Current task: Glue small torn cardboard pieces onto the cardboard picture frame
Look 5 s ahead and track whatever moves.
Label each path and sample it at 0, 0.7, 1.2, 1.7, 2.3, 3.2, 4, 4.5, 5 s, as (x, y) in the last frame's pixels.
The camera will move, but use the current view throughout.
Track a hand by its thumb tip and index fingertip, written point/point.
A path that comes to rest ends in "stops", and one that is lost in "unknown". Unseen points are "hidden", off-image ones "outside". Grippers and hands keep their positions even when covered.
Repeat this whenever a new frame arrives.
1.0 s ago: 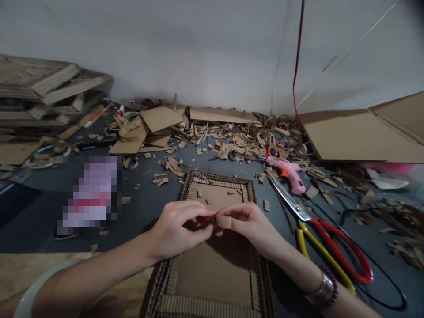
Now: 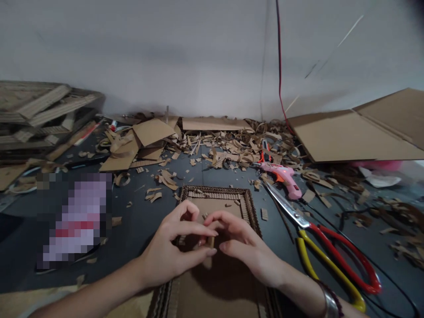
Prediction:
small rolled cardboard strip: (210, 241) (215, 236) (219, 234) (212, 231) (213, 227) (212, 227) (207, 216) (206, 213) (197, 206)
red and yellow scissors: (307, 227) (307, 227) (307, 227) (307, 227) (307, 227) (307, 227) (316, 229) (299, 238) (280, 248)
left hand: (209, 244)/(219, 238) (209, 237)/(220, 232) (208, 232)/(216, 227) (209, 236)/(218, 230) (209, 238)/(216, 231) (209, 235)/(211, 229) (205, 226)/(203, 219) (205, 222)/(201, 214) (200, 214)/(195, 204)
right hand: (216, 250)/(207, 231) (219, 241)/(222, 225) (222, 239)/(219, 220) (204, 244)/(215, 223) (210, 240)/(219, 225) (252, 232)/(244, 232) (348, 253)/(330, 237) unknown

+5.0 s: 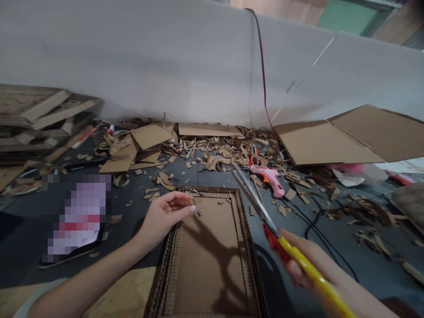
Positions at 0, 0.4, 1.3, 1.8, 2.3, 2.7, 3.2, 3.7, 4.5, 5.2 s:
small rolled cardboard strip: (193, 202) (194, 203) (193, 207) (196, 210) (196, 214) (195, 210) (195, 210) (195, 211) hidden hidden
red and yellow scissors: (265, 237) (248, 246) (240, 247) (239, 246) (239, 244) (239, 243) (238, 244) (283, 219) (296, 232) (296, 232)
left hand: (196, 209)/(192, 200) (195, 211)/(188, 198) (199, 217)/(190, 206) (199, 220)/(194, 210) (197, 221)/(196, 218) (199, 217)/(198, 217) (201, 214)/(197, 217) (198, 212)/(196, 214) (205, 235)/(205, 238) (203, 235)/(203, 235)

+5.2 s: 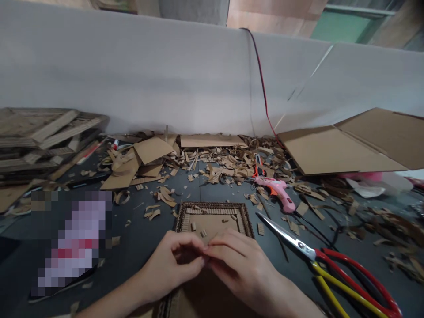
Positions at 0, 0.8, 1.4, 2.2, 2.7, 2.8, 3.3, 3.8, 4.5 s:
small rolled cardboard strip: hidden (205, 244) (210, 241) (203, 229) stops
pink glue gun: (276, 188) (276, 188) (276, 188) (276, 186) (310, 175) (291, 181) (247, 208) (246, 209) (246, 204)
left hand: (206, 262)/(207, 261) (208, 253)/(210, 264) (208, 251)/(208, 235) (202, 237)/(204, 227) (201, 236)/(204, 228) (201, 235)/(204, 227) (201, 234)/(203, 224) (202, 236)/(204, 228) (200, 237)/(203, 228)
right hand: (209, 258)/(200, 255) (207, 255)/(203, 250) (212, 247)/(210, 241) (284, 199)/(289, 204) (301, 193)/(301, 192) (283, 201)/(292, 201) (247, 223)/(258, 225) (250, 222)/(255, 224) (251, 213)/(256, 213)

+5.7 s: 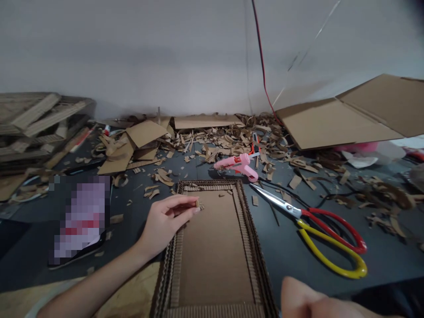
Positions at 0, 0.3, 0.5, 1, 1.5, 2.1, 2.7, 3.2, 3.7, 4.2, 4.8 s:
small rolled cardboard strip: (198, 204) (200, 203) (199, 203) (199, 205) (202, 209) (204, 211) (203, 214) (203, 214) (203, 215) (203, 215) (201, 210)
left hand: (198, 211)/(199, 202) (197, 211)/(198, 202) (198, 211)/(199, 202) (198, 212)/(200, 204) (201, 215)/(205, 209) (202, 217)/(206, 210) (202, 219)/(208, 211) (203, 220)/(207, 212) (202, 220)/(210, 212) (203, 221)/(209, 213) (200, 216)/(202, 217)

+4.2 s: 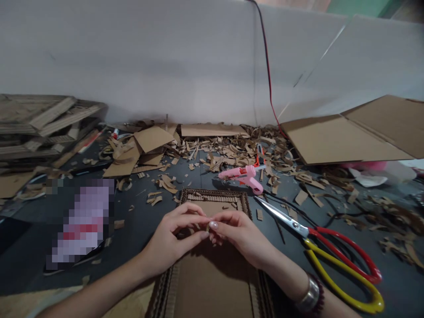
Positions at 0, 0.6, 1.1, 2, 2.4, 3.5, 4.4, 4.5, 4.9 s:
left hand: (207, 232)/(214, 224) (204, 227)/(206, 227) stops
right hand: (209, 223)/(205, 230) (208, 223)/(206, 222) (209, 227)/(206, 220) (209, 227)/(207, 222) stops

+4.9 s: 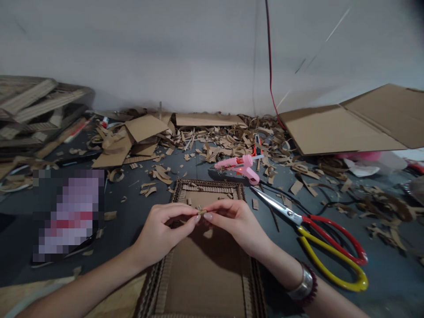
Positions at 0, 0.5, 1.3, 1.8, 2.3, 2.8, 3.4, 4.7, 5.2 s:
small rolled cardboard strip: (202, 213) (202, 212) (180, 229) (180, 229) (180, 229) (180, 229) (180, 229) hidden hidden
flat torn cardboard strip: hidden hidden hidden hidden hidden hidden (284, 160) (195, 214) (198, 214)
left hand: (198, 217)/(203, 220) (197, 218)/(202, 220) (176, 200)/(186, 191) (171, 203)/(186, 190) (176, 200)/(187, 189) (182, 192)/(187, 188) (184, 192)/(186, 187) (192, 209)/(198, 209) (194, 206)/(197, 204)
right hand: (203, 217)/(203, 213) (205, 214)/(201, 214) (243, 185)/(236, 183) (278, 210)/(269, 204) (268, 221)/(255, 210) (308, 185)/(298, 181) (292, 167)/(283, 164) (199, 228)/(200, 232) (204, 224)/(203, 221)

